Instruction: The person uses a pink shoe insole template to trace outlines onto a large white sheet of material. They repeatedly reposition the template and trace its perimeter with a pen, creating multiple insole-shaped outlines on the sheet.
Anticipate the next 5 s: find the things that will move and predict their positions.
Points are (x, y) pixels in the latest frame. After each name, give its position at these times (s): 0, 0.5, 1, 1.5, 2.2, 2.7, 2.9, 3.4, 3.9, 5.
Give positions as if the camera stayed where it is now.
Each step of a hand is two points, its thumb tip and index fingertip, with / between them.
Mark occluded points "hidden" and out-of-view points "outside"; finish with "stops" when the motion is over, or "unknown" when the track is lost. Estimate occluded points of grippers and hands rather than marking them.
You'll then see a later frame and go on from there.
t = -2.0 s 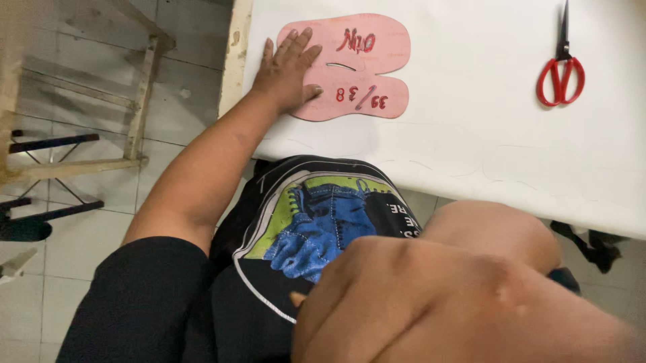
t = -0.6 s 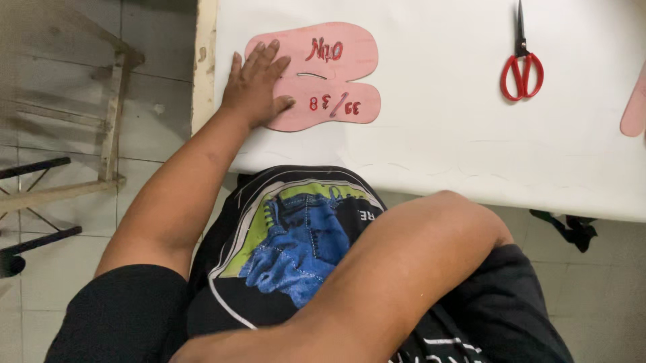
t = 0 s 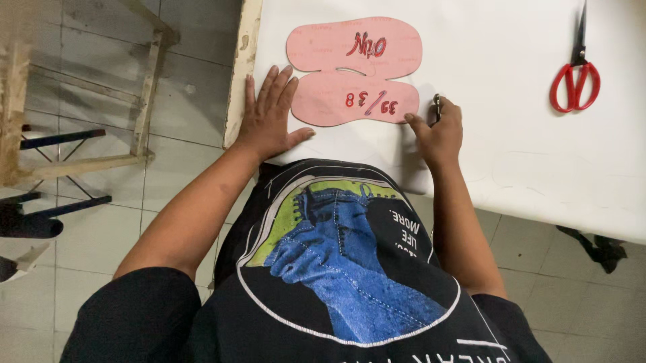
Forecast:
pink double insole template marked 39/38: (353, 72) (369, 46) (352, 30) (345, 34) (344, 37) (345, 34) (345, 33) (346, 34) (347, 34) (343, 29)
black pen: (437, 107) (458, 101) (436, 80) (419, 90) (417, 90) (415, 89) (414, 87) (415, 87) (415, 87) (314, 58)
left hand: (312, 131)/(294, 78) (303, 93)/(285, 52) (288, 76)/(279, 47) (279, 74)/(274, 54) (277, 75)/(274, 59) (277, 75)/(274, 59) (277, 74)/(274, 58) (278, 74)/(276, 59) (277, 72)/(278, 59) (364, 96)/(367, 80)
right hand: (407, 115)/(436, 100) (431, 89)/(440, 87) (405, 84)/(413, 77) (398, 102)/(409, 76) (398, 103)/(411, 74) (398, 100)/(410, 74) (398, 100)/(410, 73) (399, 101)/(410, 74) (398, 100)/(411, 75) (308, 71)/(317, 69)

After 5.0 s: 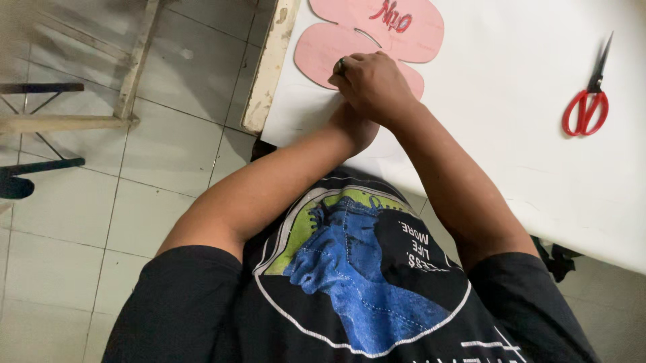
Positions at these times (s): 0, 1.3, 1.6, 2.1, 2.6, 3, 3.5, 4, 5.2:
black pen: (339, 68) outside outside outside (465, 40) (428, 59) (450, 109) (423, 105) (420, 33)
left hand: (377, 107)/(382, 91) (362, 111)/(374, 88) (369, 99)/(373, 77) (367, 113)/(373, 86) (367, 116)/(373, 87) (366, 118)/(376, 86) (375, 87)/(379, 82) (386, 44)/(385, 65) (368, 87)/(382, 78)
right hand: (332, 80)/(340, 78) outside outside outside (459, 35)/(459, 41) (424, 54)/(425, 55) (440, 104)/(443, 105) (409, 102)/(415, 101) (409, 27)/(411, 33)

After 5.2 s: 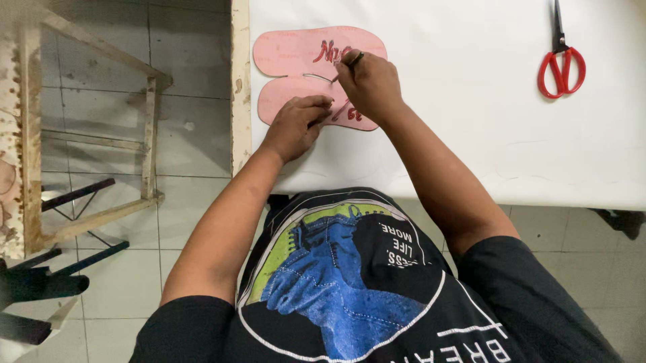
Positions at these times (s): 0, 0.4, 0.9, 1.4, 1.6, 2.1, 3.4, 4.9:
pink double insole template marked 39/38: (321, 79) (321, 79) (319, 80) (415, 76) (439, 88) (438, 99) (435, 89) (434, 88)
black pen: (347, 67) (365, 64) (391, 95) (477, 111) (489, 124) (476, 121) (477, 127) (491, 108)
large white sheet: (446, 101) (446, 101) (446, 101) (446, 101) (441, 135) (441, 151) (450, 120) (450, 120)
left hand: (319, 124)/(329, 113) (322, 127)/(330, 116) (320, 129)/(329, 113) (278, 143)/(253, 125) (244, 164)/(213, 184) (270, 194)/(268, 181) (294, 206)/(276, 201) (376, 132)/(372, 109)
right hand: (336, 66)/(341, 69) (353, 69)/(358, 74) (369, 106)/(382, 103) (453, 121)/(466, 113) (471, 131)/(479, 124) (461, 128)/(472, 121) (464, 136)/(474, 130) (481, 118)/(483, 107)

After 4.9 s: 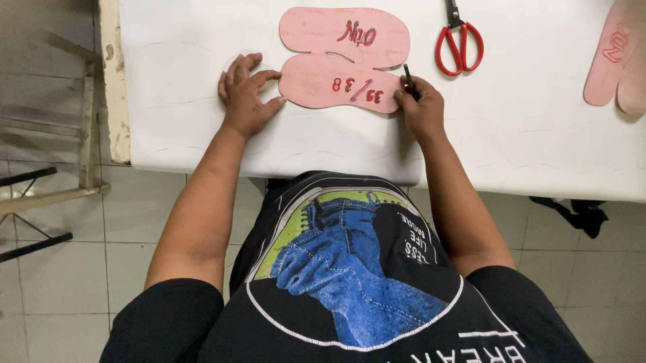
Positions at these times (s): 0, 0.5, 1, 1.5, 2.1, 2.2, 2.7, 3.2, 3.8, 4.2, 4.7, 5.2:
black pen: (410, 82) (408, 80) (406, 77) (410, 88) (410, 95) (409, 94) (405, 91) (406, 92) (338, 54) (302, 86) (285, 56) (286, 29)
left hand: (285, 104)/(280, 79) (285, 105)/(279, 74) (285, 105)/(281, 77) (284, 105)/(277, 75) (283, 106)/(281, 76) (283, 106)/(281, 76) (283, 106)/(281, 78) (282, 106)/(280, 77) (334, 114)/(330, 93) (343, 123)/(348, 105) (345, 112)/(346, 89) (336, 112)/(336, 82)
right hand: (400, 92)/(403, 81) (398, 89)/(404, 80) (398, 90)/(402, 78) (395, 96)/(410, 84) (392, 113)/(403, 88) (393, 114)/(403, 88) (390, 113)/(404, 83) (390, 114)/(402, 84) (335, 66)/(338, 63) (295, 102)/(302, 97) (281, 68)/(288, 66) (282, 40)/(291, 42)

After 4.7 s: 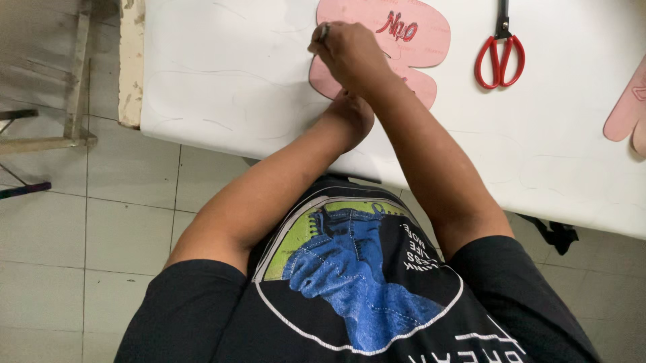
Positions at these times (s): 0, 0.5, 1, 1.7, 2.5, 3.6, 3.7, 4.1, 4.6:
black pen: (322, 34) (329, 4) outside (449, 74) (367, 107) (416, 68) (417, 70) (452, 64) (552, 66)
red-handled scissors: (501, 41) (501, 41) (501, 41) (501, 41) (501, 41) (501, 41) (501, 41) (501, 41) (555, 45)
left hand: (369, 103)/(373, 79) (363, 103)/(368, 71) (360, 110)/(364, 96) (363, 114)/(364, 106) (370, 67)/(377, 76) (363, 112)/(370, 102) (361, 113)/(368, 103) (343, 120)/(351, 103) (330, 117)/(336, 93)
right hand: (315, 47)/(322, 46) (323, 16)/(331, 20) outside (440, 73)/(439, 73) (351, 111)/(355, 103) (403, 66)/(403, 70) (403, 64)/(405, 66) (443, 73)/(441, 72) (545, 74)/(556, 70)

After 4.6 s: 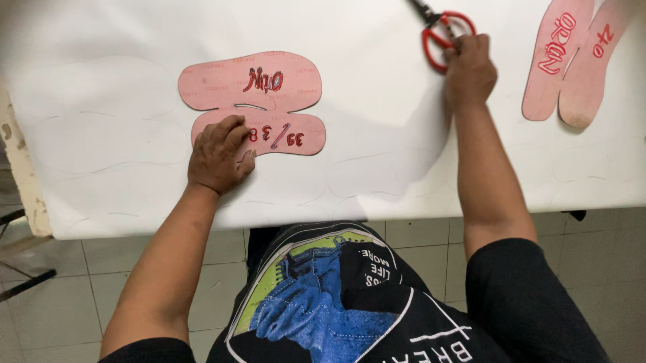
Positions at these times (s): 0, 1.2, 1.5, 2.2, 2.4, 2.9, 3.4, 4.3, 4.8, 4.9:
pink double insole template marked 39/38: (253, 107) (424, 98) (422, 102) (418, 100) (423, 102) (427, 105) (425, 104) (454, 119) stops
black pen: (453, 40) (485, 100) (462, 93) (451, 97) (454, 99) (456, 100) (451, 100) (375, 114) (370, 97) (381, 90)
red-handled scissors: (437, 24) (550, 75) stops
left hand: (252, 154)/(248, 132) (286, 131)/(276, 116) (337, 128)/(327, 97) (334, 128)/(330, 99) (336, 130)/(332, 100) (337, 132)/(335, 104) (340, 132)/(336, 105) (407, 137)/(401, 119) (412, 138)/(411, 124) (413, 141)/(411, 124)
right hand: (449, 49)/(458, 43) (456, 114)/(467, 99) (442, 110)/(450, 88) (439, 113)/(447, 87) (440, 114)/(447, 88) (443, 117)/(450, 91) (440, 114)/(453, 87) (370, 129)/(377, 126) (363, 112)/(368, 109) (371, 102)/(376, 100)

